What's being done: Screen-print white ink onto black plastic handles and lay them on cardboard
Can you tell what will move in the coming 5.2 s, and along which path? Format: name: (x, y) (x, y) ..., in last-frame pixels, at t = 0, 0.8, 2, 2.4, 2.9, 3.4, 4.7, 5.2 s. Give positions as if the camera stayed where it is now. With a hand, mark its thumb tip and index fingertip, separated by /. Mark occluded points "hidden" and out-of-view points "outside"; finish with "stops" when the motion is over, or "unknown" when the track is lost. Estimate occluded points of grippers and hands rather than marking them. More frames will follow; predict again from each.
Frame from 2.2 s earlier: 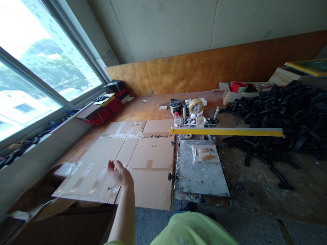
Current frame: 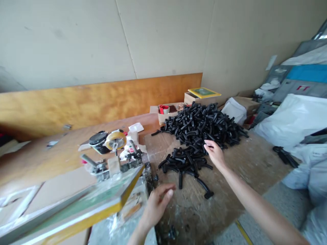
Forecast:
bunch of black plastic handles: (197, 135) (196, 136) (201, 157) (197, 164) (191, 174) (188, 166) stops
left hand: (169, 193)/(171, 187) (184, 134)/(174, 133) (190, 141)/(183, 139) (189, 149)/(188, 150) (185, 160)/(182, 158) (161, 188)/(162, 185) unknown
right hand: (206, 144)/(205, 141) (203, 130)/(207, 127) (215, 141)/(220, 141) (205, 149)/(207, 146) (196, 158)/(194, 152) (193, 152)/(194, 147) (151, 153)/(149, 151) (129, 145)/(132, 138)

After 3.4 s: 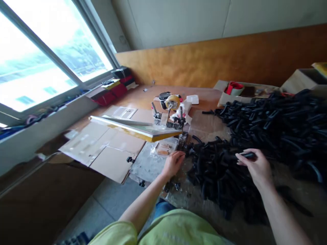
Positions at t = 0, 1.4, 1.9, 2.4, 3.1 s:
screen-printing frame with green mesh and yellow edge: (141, 129) hidden hidden (135, 132) (137, 151)
clear plastic bottle with red cap: (184, 109) (184, 109) (182, 108) (193, 92) (174, 123)
right hand: (237, 154)/(243, 151) (192, 127)/(192, 125) (179, 111)/(185, 107) (190, 100)/(199, 89) (182, 128)/(172, 117)

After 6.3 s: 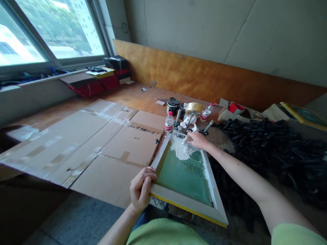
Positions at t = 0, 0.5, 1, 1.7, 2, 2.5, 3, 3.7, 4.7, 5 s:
screen-printing frame with green mesh and yellow edge: (183, 174) (181, 173) (182, 173) (182, 173) (183, 172) (183, 173) (183, 173) (184, 173) (196, 154) (198, 144)
small wooden squeegee: (188, 139) (186, 141) (190, 143) (186, 143) (189, 147) (187, 140) (182, 140) (183, 139) (202, 136) (202, 136)
left hand: (149, 179)/(157, 179) (150, 183)/(157, 184) (150, 182)/(157, 184) (150, 182)/(157, 183) (150, 181)/(157, 183) (149, 181)/(157, 183) (149, 181)/(157, 182) (149, 180)/(157, 183) (152, 138)/(164, 145) (149, 118)/(168, 127)
right hand: (188, 142)/(188, 139) (190, 143)/(189, 143) (193, 145)/(193, 144) (192, 147)/(192, 147) (194, 148)/(192, 149) (191, 144)/(190, 143) (188, 144)/(188, 144) (186, 143)/(185, 141) (224, 162)/(222, 161) (223, 175)/(225, 170)

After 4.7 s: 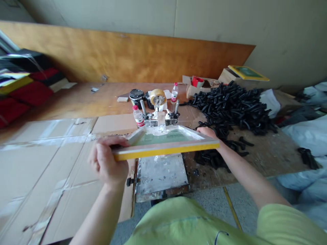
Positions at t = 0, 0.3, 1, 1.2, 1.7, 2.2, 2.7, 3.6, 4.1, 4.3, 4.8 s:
screen-printing frame with green mesh and yellow edge: (165, 140) (163, 129) (165, 163) (165, 162) (165, 162) (164, 161) (169, 128) (169, 128) (166, 157) (165, 163) (165, 162)
small wooden squeegee: (161, 120) (161, 120) (161, 120) (156, 135) (152, 145) (151, 127) (152, 122) (152, 122) (152, 122) (152, 122) (156, 148)
curved black plastic handle: hidden (169, 149) hidden hidden hidden hidden (161, 148) (107, 182) stops
left hand: (99, 146)/(122, 146) (81, 125)/(116, 125) (142, 172)/(142, 168) (143, 171)/(142, 168) (142, 172)/(142, 168) (131, 164)/(134, 158) (131, 140)/(137, 138) (122, 141)/(125, 145) (128, 153)/(136, 151) (140, 165)/(138, 158) (142, 166)/(140, 161)
right hand: (198, 133)/(197, 133) (201, 143)/(202, 139) (168, 130)/(165, 121) (163, 136)/(162, 136) (166, 147)/(164, 149) (168, 124)/(165, 116) (169, 150)/(168, 148) (172, 148)/(168, 147) unknown

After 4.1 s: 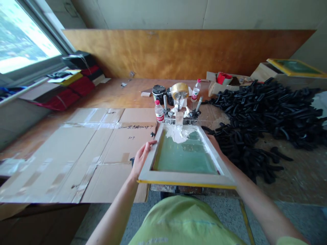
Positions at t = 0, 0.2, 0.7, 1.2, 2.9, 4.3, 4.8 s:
screen-printing frame with green mesh and yellow edge: (183, 154) (181, 159) (180, 158) (181, 159) (187, 123) (193, 135) (181, 160)
small wooden squeegee: (179, 119) (179, 119) (179, 143) (177, 130) (178, 114) stops
curved black plastic handle: hidden hidden hidden hidden (194, 141) (177, 146) hidden
left hand: (150, 144)/(156, 143) (158, 157)/(156, 150) (159, 158)/(158, 153) (157, 156)/(155, 149) (140, 147)/(141, 151) (148, 125)/(156, 127) (158, 156)/(156, 149)

